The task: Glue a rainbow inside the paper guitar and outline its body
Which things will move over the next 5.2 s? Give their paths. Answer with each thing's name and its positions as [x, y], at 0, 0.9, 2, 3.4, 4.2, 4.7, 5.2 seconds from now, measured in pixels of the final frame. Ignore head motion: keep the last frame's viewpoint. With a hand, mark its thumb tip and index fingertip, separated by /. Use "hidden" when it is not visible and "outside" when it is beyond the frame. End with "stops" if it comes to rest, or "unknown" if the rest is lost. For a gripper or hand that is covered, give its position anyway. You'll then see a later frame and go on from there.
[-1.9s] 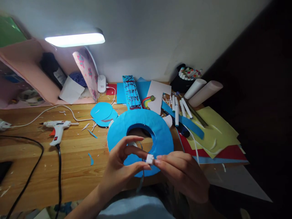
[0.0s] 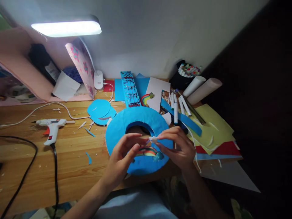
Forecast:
paper rainbow cutout on a string: [150, 152] [139, 138] hidden hidden hidden hidden hidden
small white folded paper tab: [153, 139] [139, 127] [137, 123] [140, 122] [138, 122] stops
left hand: [140, 142]/[141, 136] [137, 137]/[137, 137] [138, 128]/[135, 108] [136, 124]/[137, 107] [137, 123]/[136, 107] [137, 123]/[136, 108] [134, 128]/[136, 111]
right hand: [157, 142]/[158, 139] [142, 128]/[143, 128] [138, 123]/[140, 124] [140, 122]/[140, 120] [140, 122]/[139, 122] [139, 123]/[140, 122] [138, 122]/[141, 124]

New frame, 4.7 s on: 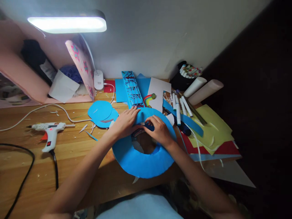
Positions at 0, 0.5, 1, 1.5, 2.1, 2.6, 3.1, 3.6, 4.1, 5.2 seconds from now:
left hand: [142, 126]/[141, 110] [139, 130]/[140, 113] [138, 127]/[139, 113] [139, 127]/[139, 112] [142, 130]/[139, 111] [142, 122]/[141, 111] [145, 131]/[141, 138] [137, 126]/[135, 131] [125, 135]/[124, 133] [143, 133]/[142, 130]
right hand: [144, 125]/[145, 124] [143, 124]/[146, 126] [142, 141]/[144, 143] [144, 144]/[143, 146] [152, 151]/[146, 149] [152, 153]/[146, 153] [153, 153]/[148, 152] [153, 153]/[149, 153] [152, 152]/[149, 151] [154, 147]/[152, 147]

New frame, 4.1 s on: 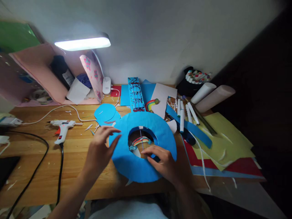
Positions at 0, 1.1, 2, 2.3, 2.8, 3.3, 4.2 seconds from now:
paper rainbow cutout on a string: [141, 141] [144, 138] [143, 137] [141, 135] [141, 135] [143, 135] [143, 133]
left hand: [120, 135]/[120, 133] [140, 136]/[140, 133] [138, 136]/[138, 130] [137, 135]/[137, 128] [135, 133]/[136, 127] [137, 133]/[138, 133] [138, 130]/[136, 137]
right hand: [146, 155]/[143, 154] [148, 151]/[146, 150] [142, 143]/[139, 142] [140, 141]/[137, 137] [145, 140]/[144, 136] [142, 135]/[143, 131] [142, 135]/[143, 134]

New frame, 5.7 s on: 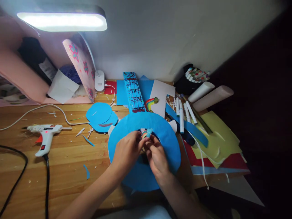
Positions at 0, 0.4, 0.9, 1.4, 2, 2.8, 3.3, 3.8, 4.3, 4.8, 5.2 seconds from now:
paper rainbow cutout on a string: [145, 134] [142, 135] [137, 135] [138, 135] [139, 137] [138, 138] [137, 138] [137, 138] [136, 139] [137, 138] [137, 136]
left hand: [145, 138]/[142, 138] [139, 136]/[139, 142] [138, 136]/[139, 141] [138, 136]/[139, 141] [137, 137]/[138, 142] [137, 138]/[139, 142] [136, 138]/[137, 144] [136, 138]/[135, 144] [135, 136]/[136, 140] [135, 135]/[136, 141] [136, 135]/[137, 135]
right hand: [144, 140]/[148, 136] [144, 137]/[148, 135] [140, 154]/[139, 157] [140, 146]/[134, 146] [141, 138]/[140, 146] [139, 136]/[140, 140] [141, 136]/[142, 138] [141, 136]/[138, 135] [140, 136]/[137, 134] [141, 135]/[138, 135] [142, 137]/[139, 137]

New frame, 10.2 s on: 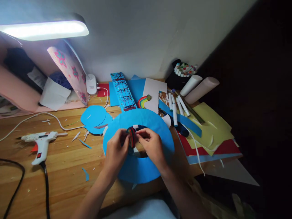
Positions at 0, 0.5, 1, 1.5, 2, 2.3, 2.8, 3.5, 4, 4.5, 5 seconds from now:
left hand: [130, 135]/[130, 135] [130, 138]/[129, 136] [131, 137]/[130, 136] [130, 137]/[130, 135] [129, 137]/[129, 135] [129, 137]/[130, 135] [132, 137]/[132, 135] [133, 137]/[133, 134] [132, 137]/[132, 134] [134, 137]/[128, 128] [134, 139]/[133, 126]
right hand: [137, 134]/[136, 134] [139, 135]/[139, 135] [137, 133]/[135, 135] [136, 137]/[134, 134] [136, 135]/[132, 132] [136, 136]/[131, 133] [137, 134]/[132, 129] [137, 137]/[132, 132] [138, 133]/[132, 132] stops

